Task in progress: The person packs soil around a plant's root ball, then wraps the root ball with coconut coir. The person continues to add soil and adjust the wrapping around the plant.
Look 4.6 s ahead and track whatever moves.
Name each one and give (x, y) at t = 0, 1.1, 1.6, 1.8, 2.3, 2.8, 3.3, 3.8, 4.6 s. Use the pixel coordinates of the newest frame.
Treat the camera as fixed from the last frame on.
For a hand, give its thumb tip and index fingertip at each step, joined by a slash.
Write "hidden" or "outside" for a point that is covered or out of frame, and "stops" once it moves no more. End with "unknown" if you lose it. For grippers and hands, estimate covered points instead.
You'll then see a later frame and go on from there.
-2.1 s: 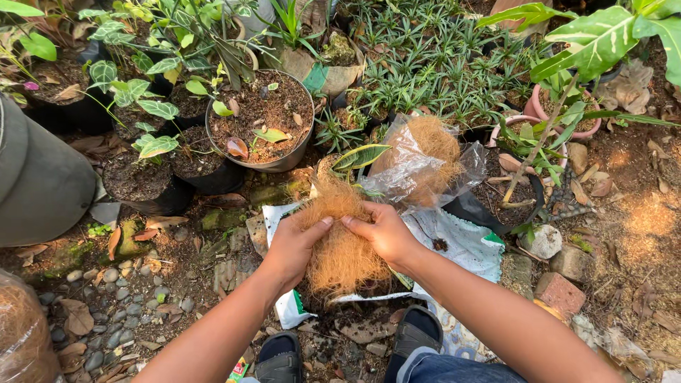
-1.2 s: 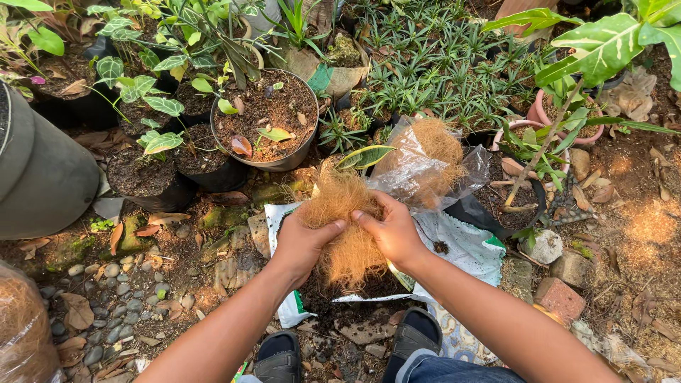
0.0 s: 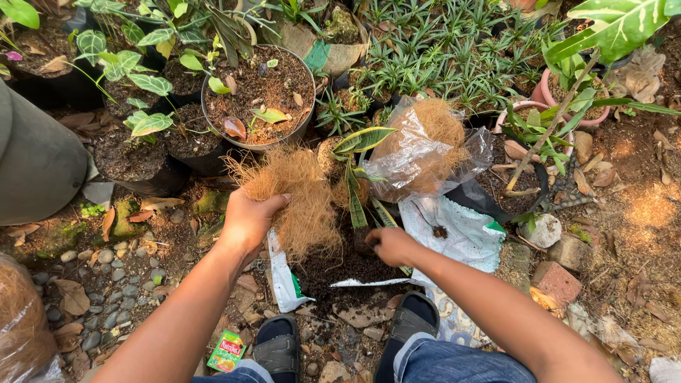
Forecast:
clump of coconut coir: (298, 202) (261, 212) (266, 218) (277, 224) (364, 221) (458, 133) (451, 129) stops
snake plant cutting with soil root ball: (361, 229) (360, 226) (362, 226) (365, 226) hidden hidden hidden (363, 232) (320, 248)
left hand: (288, 198)/(286, 182) (252, 224)/(241, 216) (258, 226)/(252, 214) (269, 231)/(259, 220) (360, 210)/(364, 190) (478, 131)/(451, 103) (415, 205)/(408, 204) (359, 249)/(362, 231) (328, 245)/(335, 243)
right hand: (377, 247)/(366, 238) (376, 253)/(361, 231) (363, 258)/(353, 236) (366, 256)/(356, 237) (356, 252)/(347, 230) (365, 239)/(364, 223) (369, 246)/(363, 229) (356, 257)/(350, 230) (366, 253)/(358, 229)

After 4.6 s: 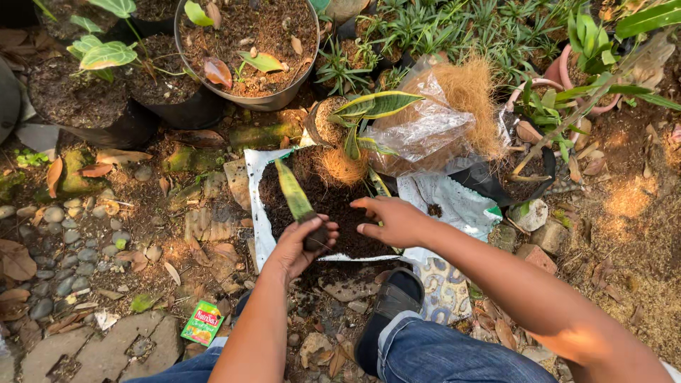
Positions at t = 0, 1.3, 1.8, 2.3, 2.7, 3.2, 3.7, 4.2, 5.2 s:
snake plant cutting with soil root ball: (309, 221) (295, 207) (301, 207) (293, 187) (293, 179) (295, 175) (304, 162) (310, 184) (307, 173)
left hand: (319, 219)/(325, 216) (293, 194)/(303, 197) (300, 193)/(308, 194) (303, 181)/(312, 180) (307, 175)/(321, 169) (294, 173)/(317, 170) (297, 164)/(330, 164) (295, 164)/(322, 157) (321, 168)/(330, 165)
right hand: (361, 232)/(353, 204) (340, 236)/(347, 220) (354, 195)/(340, 196) (318, 193)/(320, 181) (317, 188)/(323, 166) (314, 182)/(314, 167) (315, 179)/(320, 164) (359, 174)/(342, 164) (336, 177)/(331, 170)

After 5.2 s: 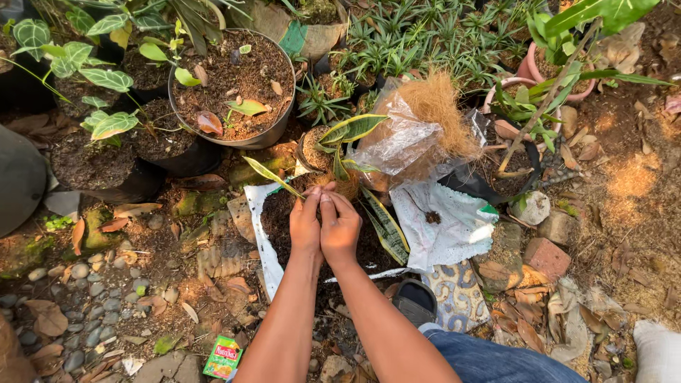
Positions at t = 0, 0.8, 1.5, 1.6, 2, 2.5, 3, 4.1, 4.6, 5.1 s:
snake plant cutting with soil root ball: (301, 197) (314, 206) (300, 220) (291, 219) (288, 217) (291, 220) (292, 224) (299, 203) (297, 199) (309, 197)
left hand: (314, 191)/(322, 187) (318, 194)/(320, 187) (293, 204)/(300, 201) (284, 203)/(290, 200) (282, 204)/(289, 200) (284, 206)/(290, 203) (287, 208)/(296, 206) (301, 202)/(318, 210) (306, 198)/(316, 197) (323, 193)/(324, 184)
right hand: (327, 197)/(323, 191) (340, 194)/(335, 179) (351, 207)/(347, 201) (340, 231)/(344, 224) (303, 287)/(299, 254) (329, 250)/(349, 218) (333, 255)/(335, 233) (316, 209)/(316, 203) (320, 209)/(318, 185) (334, 196)/(327, 192)

